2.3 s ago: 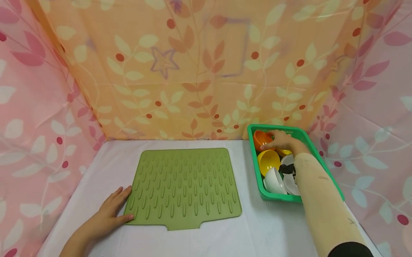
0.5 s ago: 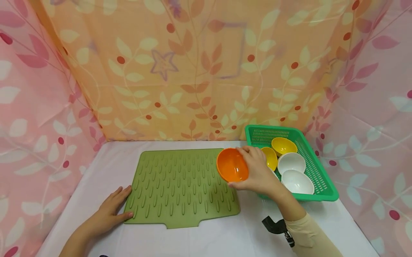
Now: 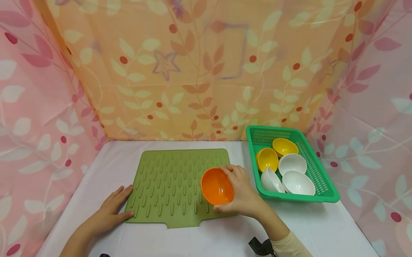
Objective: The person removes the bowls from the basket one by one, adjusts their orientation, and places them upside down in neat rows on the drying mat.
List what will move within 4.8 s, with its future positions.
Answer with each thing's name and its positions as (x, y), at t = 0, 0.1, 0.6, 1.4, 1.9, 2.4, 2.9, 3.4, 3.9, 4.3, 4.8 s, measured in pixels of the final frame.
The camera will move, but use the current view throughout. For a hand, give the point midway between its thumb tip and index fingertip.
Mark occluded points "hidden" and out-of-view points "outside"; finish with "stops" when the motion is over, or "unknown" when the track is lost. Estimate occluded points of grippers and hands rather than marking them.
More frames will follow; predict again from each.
orange plastic bowl: (217, 187) (215, 190) (211, 193) (212, 191) (211, 192) (209, 192) (207, 190) (199, 182) (202, 188) (204, 190) (205, 192)
left hand: (131, 201) (131, 201) (132, 197) (185, 185) (192, 190) (197, 200) (195, 192) (191, 188) (192, 195) (193, 197) (194, 199)
right hand: (215, 189) (213, 192) (210, 196) (210, 194) (210, 195) (208, 196) (206, 194) (212, 183) (210, 187) (209, 190) (208, 192)

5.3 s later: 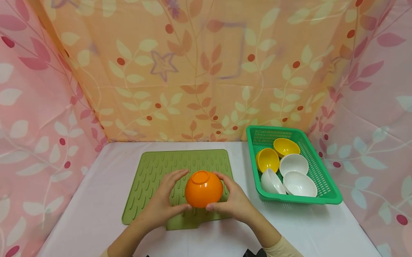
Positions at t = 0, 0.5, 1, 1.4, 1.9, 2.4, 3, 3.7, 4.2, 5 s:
orange plastic bowl: (204, 189) (203, 190) (201, 191) (199, 191) (184, 182) (167, 167) (160, 156) (160, 158) (158, 162) (157, 162)
left hand: (189, 191) (191, 193) (190, 194) (189, 194) (174, 186) (157, 171) (152, 160) (151, 160) (151, 164) (149, 161)

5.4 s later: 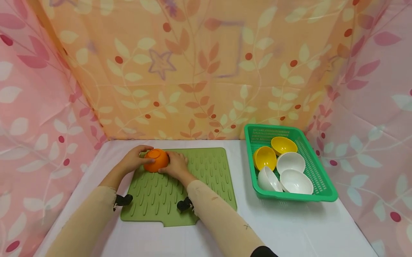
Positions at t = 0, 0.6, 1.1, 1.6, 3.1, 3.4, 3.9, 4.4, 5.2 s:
yellow plastic bowl: (265, 158) (265, 158) (265, 158) (265, 158) (263, 154) (263, 154) (262, 154) (262, 145) (252, 152)
right hand: (160, 161) (161, 158) (183, 152) (238, 139) (262, 152) (263, 155) (261, 155) (263, 145) (251, 153)

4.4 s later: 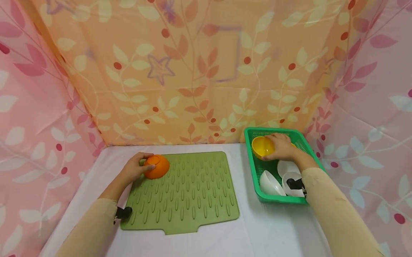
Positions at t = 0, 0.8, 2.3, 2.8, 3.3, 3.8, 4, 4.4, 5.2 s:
yellow plastic bowl: (263, 148) (254, 155) (209, 201) (211, 197) (213, 196) (213, 195) (213, 194) (212, 194) (209, 194)
left hand: (152, 161) (152, 161) (152, 161) (158, 158) (181, 182) (192, 193) (194, 195) (198, 200) (197, 198)
right hand: (263, 148) (252, 156) (207, 203) (209, 199) (211, 198) (211, 197) (211, 196) (210, 196) (207, 197)

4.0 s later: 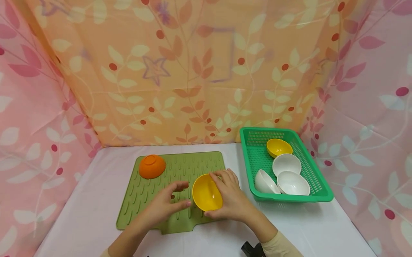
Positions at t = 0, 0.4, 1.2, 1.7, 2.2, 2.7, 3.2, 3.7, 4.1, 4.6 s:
yellow plastic bowl: (207, 192) (206, 192) (203, 192) (199, 189) (198, 189) (200, 192) (200, 191) (201, 187) (200, 189) (196, 186)
right hand: (206, 195) (205, 195) (202, 196) (207, 185) (208, 186) (207, 191) (205, 191) (207, 188) stops

